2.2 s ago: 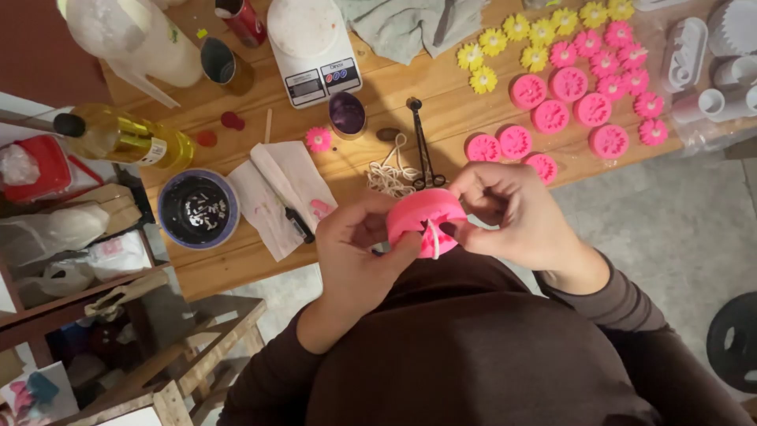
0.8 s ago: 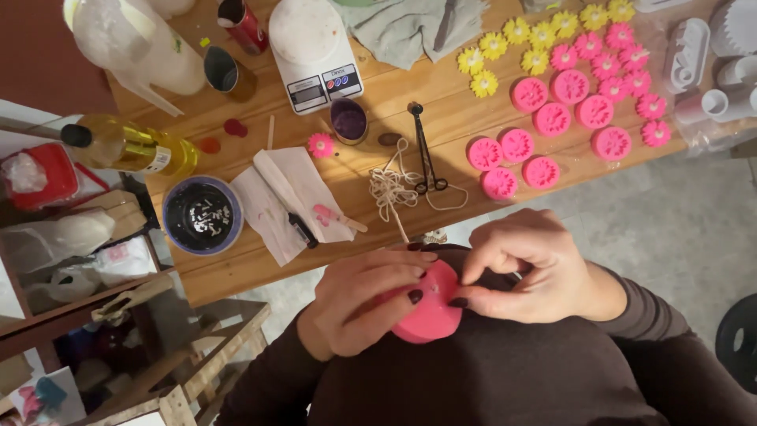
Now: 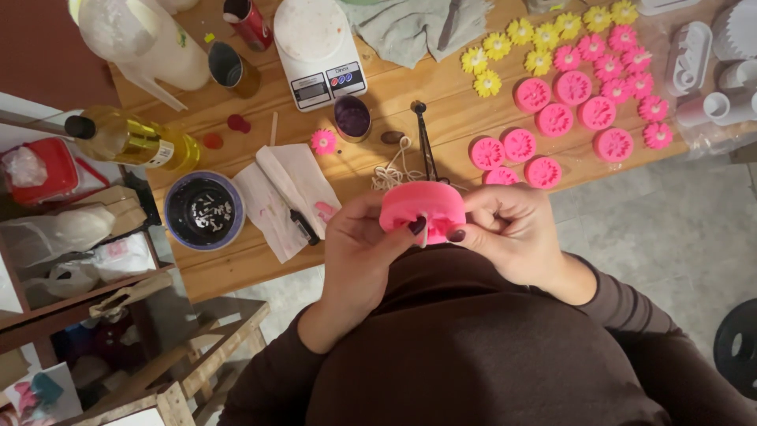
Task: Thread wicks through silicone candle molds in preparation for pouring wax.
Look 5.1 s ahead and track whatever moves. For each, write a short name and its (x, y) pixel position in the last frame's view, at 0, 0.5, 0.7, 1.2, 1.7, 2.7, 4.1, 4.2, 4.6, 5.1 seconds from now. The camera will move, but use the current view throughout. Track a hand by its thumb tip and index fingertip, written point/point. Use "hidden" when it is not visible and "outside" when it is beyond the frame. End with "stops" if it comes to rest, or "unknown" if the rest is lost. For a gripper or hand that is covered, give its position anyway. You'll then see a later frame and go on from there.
pink silicone flower mold: (422, 212) (408, 229) (410, 268) (438, 308) (438, 310) (422, 199) (436, 230) (432, 204) (428, 218) (421, 215)
left hand: (413, 228)/(406, 202) (410, 229)/(389, 210) (414, 249)/(388, 237) (422, 307)/(416, 295) (417, 308)/(421, 293) (414, 234)/(402, 201) (423, 249)/(407, 218) (415, 240)/(398, 195) (417, 241)/(404, 209) (411, 231)/(403, 208)
right hand: (452, 234)/(452, 220) (442, 252)/(439, 231) (444, 265)/(442, 253) (471, 289)/(460, 282) (468, 292)/(463, 298) (450, 223)/(441, 213) (462, 244)/(470, 229) (461, 219)/(455, 214) (455, 234)/(445, 213) (446, 234)/(439, 212)

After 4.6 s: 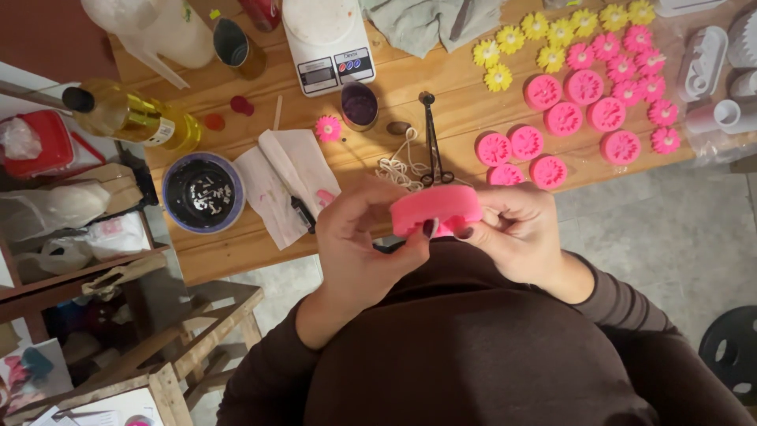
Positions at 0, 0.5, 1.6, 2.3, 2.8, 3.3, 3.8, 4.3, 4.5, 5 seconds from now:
pink silicone flower mold: (435, 211) (428, 208) (454, 295) (498, 310) (501, 321) (497, 306) (500, 319) (495, 316) (485, 315) (469, 305)
white wick string: (400, 170) (401, 168) (405, 172) (401, 168) (408, 179) (414, 175) (416, 177) (415, 175) stops
left hand: (423, 234)/(412, 201) (417, 223)/(410, 199) (441, 301)/(426, 277) (470, 308)/(473, 278) (472, 315)/(487, 300) (468, 292)/(473, 283) (483, 311)/(481, 296) (482, 300)/(477, 295) (474, 303)/(461, 295) (436, 273)/(441, 262)
right hand: (461, 228)/(451, 206) (452, 228)/(447, 205) (463, 307)/(472, 254) (521, 300)/(512, 283) (520, 303)/(531, 291) (511, 310)/(526, 285) (513, 307)/(533, 294) (511, 300)/(525, 289) (512, 299)/(509, 284) (495, 305)/(492, 278)

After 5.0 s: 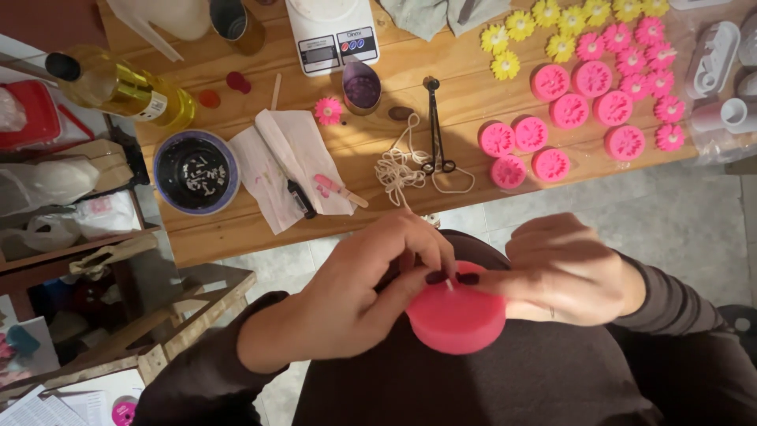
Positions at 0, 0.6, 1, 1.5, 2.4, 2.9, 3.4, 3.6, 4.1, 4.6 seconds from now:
pink silicone flower mold: (457, 310) (443, 278) (379, 178) (331, 160) (298, 145) (270, 121) (293, 149) (299, 158) stops
black wick trimmer scissors: (435, 128) (435, 128) (435, 128) (435, 128) (429, 77) (458, 131) (341, 147) (335, 148) (346, 163) (356, 179)
white wick string: (401, 170) (386, 166) (394, 186) (377, 121) stops
left hand: (423, 273)/(429, 263) (416, 257)/(423, 243) (361, 170)/(394, 141) (329, 125)/(335, 142) (319, 158)/(318, 133) (288, 106)/(297, 115) (293, 119)/(322, 128) (300, 125)/(331, 135) (303, 120)/(337, 137) (308, 128)/(337, 135)
right hand: (484, 310)/(483, 282) (464, 274)/(461, 243) (398, 171)/(395, 165) (446, 83)/(450, 75) (455, 145)/(467, 138) (477, 183)/(467, 178) (421, 240)/(403, 238) (414, 238)/(394, 232) (412, 245)/(399, 236) (404, 252)/(402, 244)

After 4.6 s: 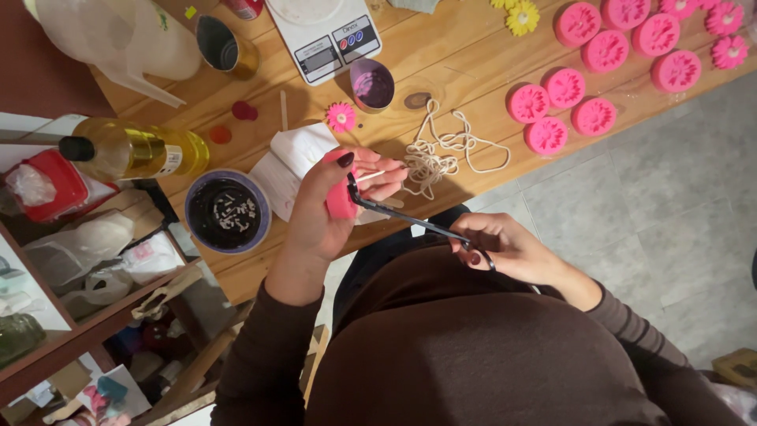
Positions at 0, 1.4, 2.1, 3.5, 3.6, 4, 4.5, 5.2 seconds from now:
pink silicone flower mold: (342, 189) (379, 178) (452, 163) (612, 186) (590, 184) (522, 203) (409, 213) (347, 174)
black wick trimmer scissors: (419, 221) (459, 138) hidden (450, 127) stops
left hand: (342, 160)/(371, 158) (374, 143)/(427, 128) (410, 110)/(529, 114) (614, 181)/(689, 129) (600, 176)/(667, 127) (543, 209)/(595, 131) (435, 212)/(477, 148) (345, 155)/(361, 130)
right hand: (463, 263)/(456, 251) (479, 161)/(485, 145) (573, 179)/(578, 174) (609, 192)/(584, 197) (610, 190)/(584, 198) (510, 212)/(506, 198) (417, 220)/(424, 215) (405, 184)/(410, 144)

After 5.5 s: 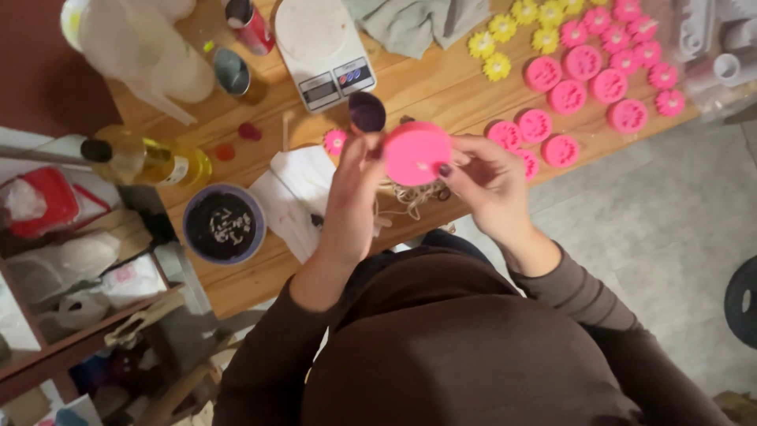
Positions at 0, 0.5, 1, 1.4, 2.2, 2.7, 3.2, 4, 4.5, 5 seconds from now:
pink silicone flower mold: (416, 154) (511, 245) (537, 232) (513, 178) (543, 211) (528, 214) (508, 192) (582, 155) (572, 151) (578, 154)
left hand: (365, 149)/(386, 136) (484, 266)/(491, 257) (527, 255)/(527, 233) (518, 219)/(505, 186) (536, 217)/(555, 173) (524, 211)/(529, 196) (498, 197)/(523, 176) (541, 164)/(557, 140) (523, 170)/(530, 156) (552, 169)/(567, 158)
right hand: (444, 171)/(445, 143) (537, 228)/(543, 231) (561, 223)/(571, 193) (523, 202)/(553, 180) (519, 212)/(541, 192) (514, 213)/(538, 198) (509, 191)/(512, 172) (595, 162)/(587, 163) (575, 165)/(595, 163) (574, 159)/(580, 157)

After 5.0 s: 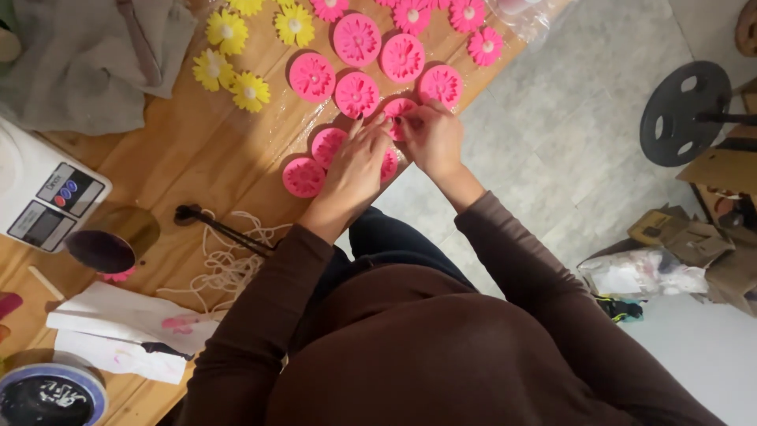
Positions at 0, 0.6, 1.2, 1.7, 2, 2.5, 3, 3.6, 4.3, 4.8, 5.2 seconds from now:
pink silicone flower mold: (400, 118) (380, 102) stops
pink silicone flower mold: (388, 163) (367, 153) (236, 336) (120, 403) outside outside outside outside outside outside outside
white wick string: (229, 270) (229, 270) (229, 270) (218, 275) (150, 367) outside outside outside outside outside outside
left hand: (376, 154)/(387, 133) (274, 207)/(278, 199) (244, 337)/(219, 325) (129, 396)/(137, 373) outside/(96, 417) outside outside outside outside outside outside
right hand: (400, 123)/(406, 118) (382, 156)/(393, 145) (276, 273)/(283, 268) (183, 278)/(178, 266) (183, 301)/(164, 290) outside outside outside outside outside outside

